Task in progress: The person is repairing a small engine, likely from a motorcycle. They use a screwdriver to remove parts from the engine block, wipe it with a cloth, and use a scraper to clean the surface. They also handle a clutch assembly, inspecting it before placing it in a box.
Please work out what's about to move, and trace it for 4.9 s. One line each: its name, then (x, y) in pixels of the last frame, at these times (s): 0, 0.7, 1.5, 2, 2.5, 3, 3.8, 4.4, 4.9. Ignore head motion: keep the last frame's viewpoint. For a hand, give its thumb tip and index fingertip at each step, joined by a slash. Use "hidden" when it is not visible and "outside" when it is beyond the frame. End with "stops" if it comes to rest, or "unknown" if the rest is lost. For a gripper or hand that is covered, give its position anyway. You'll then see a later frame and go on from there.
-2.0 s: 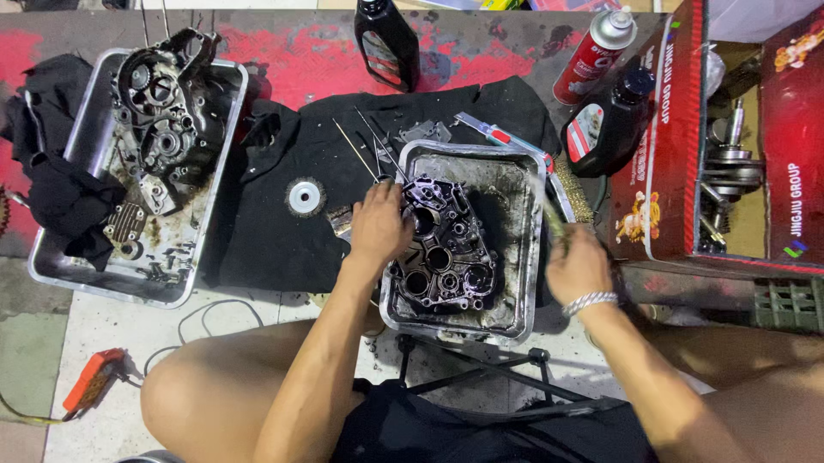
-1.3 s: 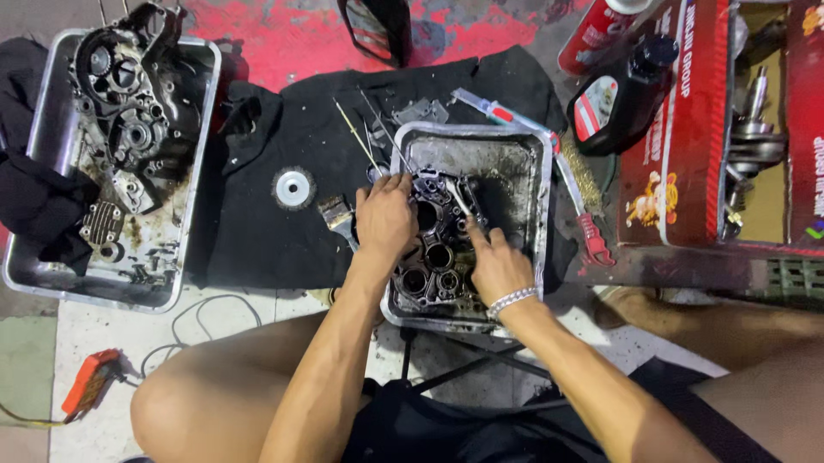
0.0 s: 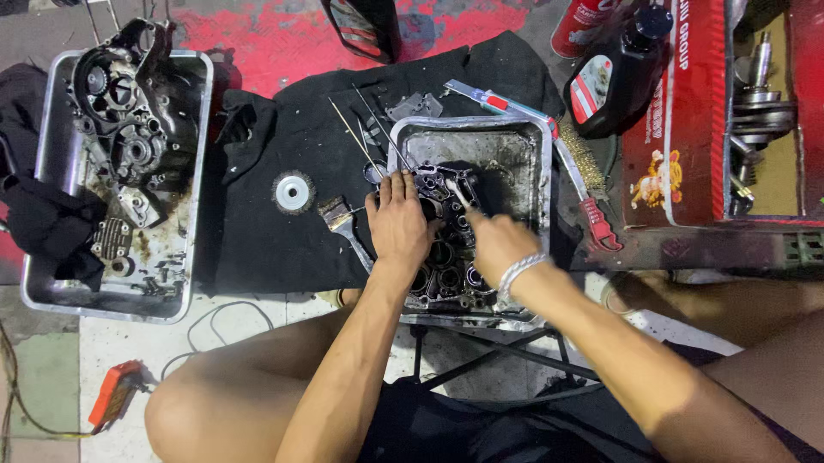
white and green toothbrush: (463, 199) (474, 208) (467, 219) (473, 220) (467, 193) (440, 170) (473, 216) (451, 209) (441, 240)
right hand: (491, 247)/(471, 213) (488, 247)/(478, 210) (488, 251)/(472, 218) (486, 241)/(472, 204) (500, 173)/(494, 172) (473, 143)/(476, 139) (506, 247)/(494, 212) (485, 240)/(480, 205) (484, 247)/(477, 214)

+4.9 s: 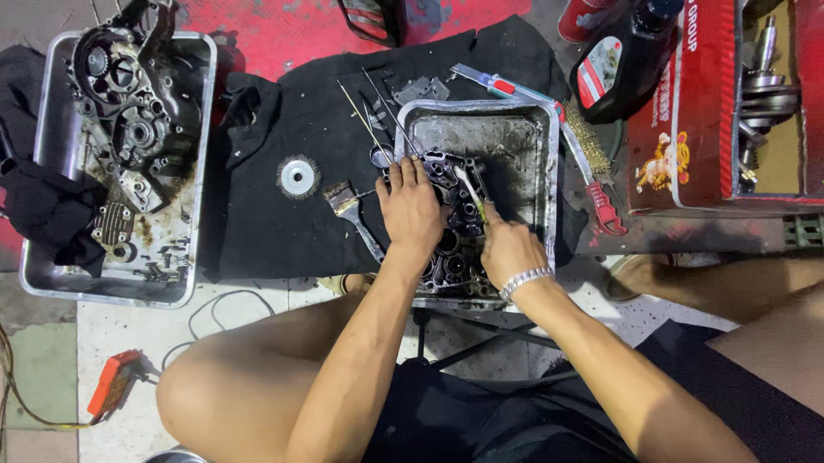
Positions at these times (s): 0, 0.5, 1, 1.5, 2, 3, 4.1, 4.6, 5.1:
dark oily crankcase half: (455, 226) (455, 226) (447, 218) (467, 196) (515, 196) (495, 208) (488, 210) (497, 182) (517, 155)
white and green toothbrush: (472, 194) (480, 196) (609, 205) (588, 240) stops
black oil bottle with red and white label: (622, 64) (622, 64) (622, 64) (622, 64) (628, 41) (643, 185) (584, 228) (654, 47) (635, 17)
left hand: (443, 207)/(411, 156) (446, 211)/(414, 156) (397, 186)/(382, 186) (433, 165)/(400, 136) (470, 195)/(453, 145) (457, 177)/(426, 134) (448, 173)/(415, 135) (437, 168)/(410, 133) (460, 169)/(435, 122)
right hand: (493, 232)/(485, 199) (513, 236)/(496, 196) (602, 205)/(630, 181) (552, 204)/(571, 173) (601, 71)/(697, 16) (621, 214)/(679, 168) (581, 248)/(618, 201) (620, 85)/(682, 45) (601, 59)/(677, 12)

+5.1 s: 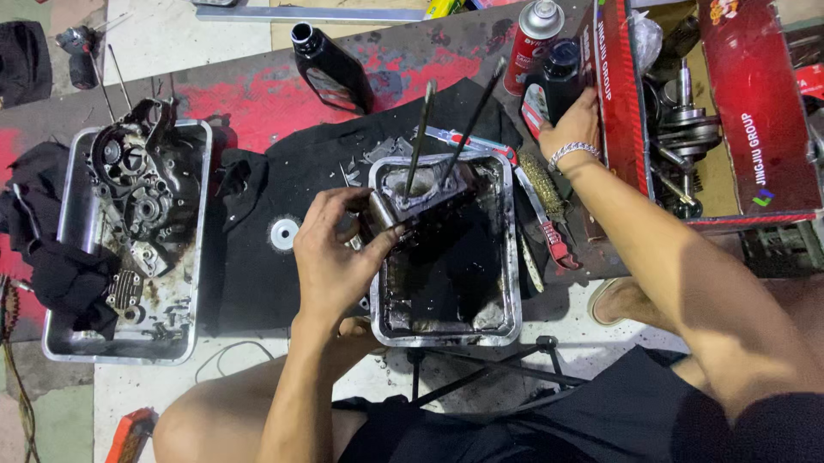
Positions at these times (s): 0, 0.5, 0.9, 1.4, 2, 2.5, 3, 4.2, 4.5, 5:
dark oily crankcase half: (420, 219) (411, 235) (433, 261) (439, 264) (468, 253) (463, 241) (464, 243) (450, 243) (377, 229) (307, 223)
black oil bottle with red and white label: (554, 90) (561, 106) stops
left hand: (397, 229)/(370, 193) (389, 241)/(352, 206) (412, 281)/(388, 242) (419, 288)/(403, 249) (435, 300)/(437, 262) (439, 320)/(448, 294) (441, 318)/(451, 296) (419, 285)/(403, 248) (340, 231)/(311, 221) (268, 264)/(281, 269)
right hand: (540, 121)/(595, 80) (499, 295)/(520, 297) (509, 293)/(518, 283) (508, 291)/(517, 281) (524, 252)/(520, 214) (566, 258)/(541, 239) (563, 253)/(542, 240) (535, 231)/(504, 190) (446, 201)/(451, 134) (466, 268)/(470, 239)

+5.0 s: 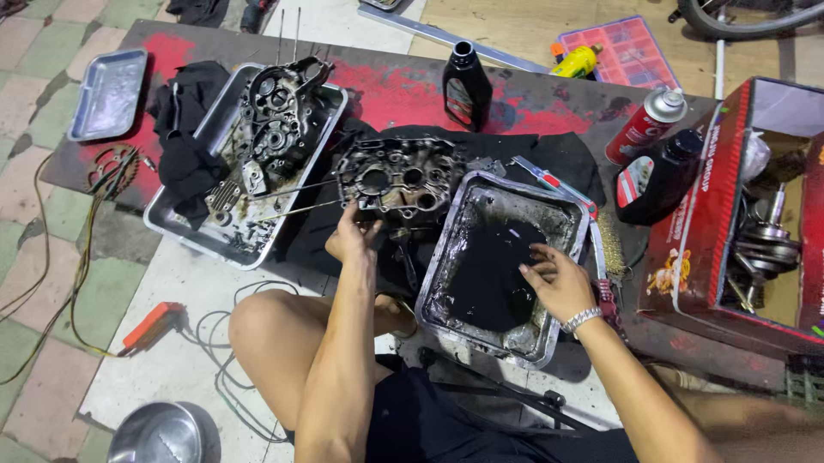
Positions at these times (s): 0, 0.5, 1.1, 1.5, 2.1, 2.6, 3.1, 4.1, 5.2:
dark oily crankcase half: (399, 184) (348, 171) (251, 179) (249, 203) (251, 185) stops
gray crankcase half with bearing: (283, 113) (283, 113) (283, 113) (283, 113) (281, 123) (277, 114) (295, 56) (504, 250) (505, 236)
left hand: (354, 202)/(360, 213) (319, 202)/(329, 212) (207, 199)/(214, 205) (212, 228)/(218, 236) (308, 107)/(298, 104) (308, 109)/(287, 101) (288, 43)/(270, 56) (454, 241)/(452, 236) (454, 222)/(460, 229)
right hand: (524, 271)/(535, 249) (491, 269)/(495, 254) (451, 280)/(453, 266) (435, 279)/(437, 266) (430, 304)/(428, 289) (453, 287)/(450, 280) (455, 218)/(451, 214) (552, 319)/(560, 278) (547, 314)/(570, 262)

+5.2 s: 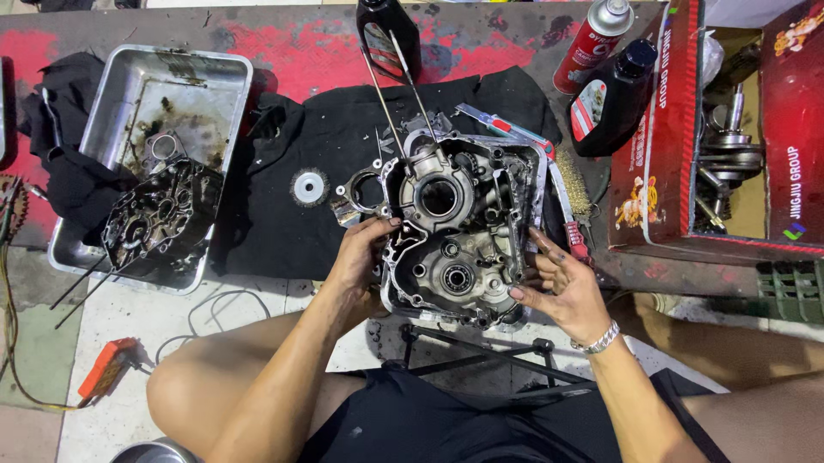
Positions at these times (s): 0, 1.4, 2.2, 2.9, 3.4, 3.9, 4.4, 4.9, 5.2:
gray crankcase half with bearing: (448, 231) (450, 230) (450, 224) (458, 237) (458, 229) (471, 230) stops
left hand: (393, 221)/(403, 225) (401, 222)/(399, 224) (400, 220)/(403, 221) (422, 245)/(412, 251) (443, 254)/(436, 260) (462, 258)/(459, 269) (399, 274)/(414, 256) (330, 277)/(347, 255) (337, 278)/(348, 259)
right hand: (513, 299)/(530, 232) (520, 295)/(540, 232) (521, 286)/(532, 226) (539, 247)/(549, 224) (526, 246)/(535, 228) (554, 234)/(558, 216) (631, 221)/(560, 213) (530, 302)/(509, 271) (533, 295)/(504, 279)

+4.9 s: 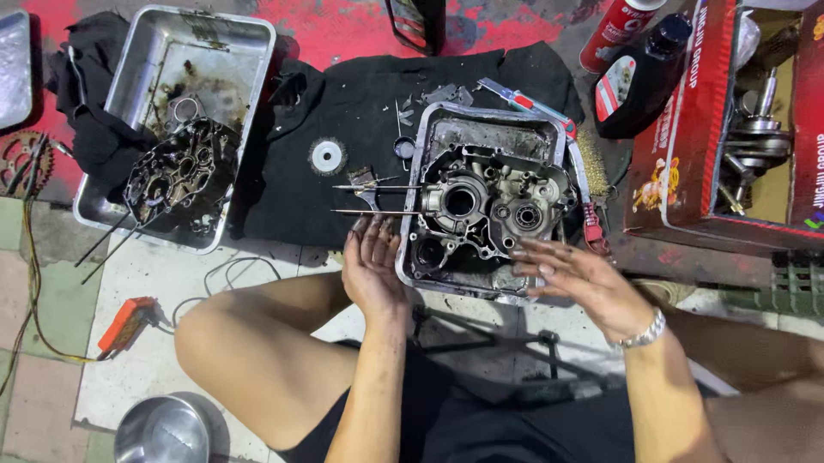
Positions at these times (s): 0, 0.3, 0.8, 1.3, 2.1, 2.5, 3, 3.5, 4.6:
black rag: (112, 149) (112, 149) (112, 149) (132, 172) (489, 332) (509, 326) (569, 369) (561, 416) (321, 133)
left hand: (349, 242)/(366, 223) (355, 244)/(366, 228) (222, 243)/(221, 227) (135, 186)/(121, 181) (458, 375)/(456, 337) (467, 284)/(466, 321) outside/(612, 395) (586, 358)/(616, 320) (321, 103)/(311, 122)
right hand: (548, 271)/(527, 244) (549, 268)/(520, 254) (492, 239)/(450, 214) (440, 212)/(417, 214) (523, 274)/(478, 248) (500, 392)/(481, 373) (609, 324)/(596, 333) (567, 342)/(561, 313) (540, 233)/(535, 225)

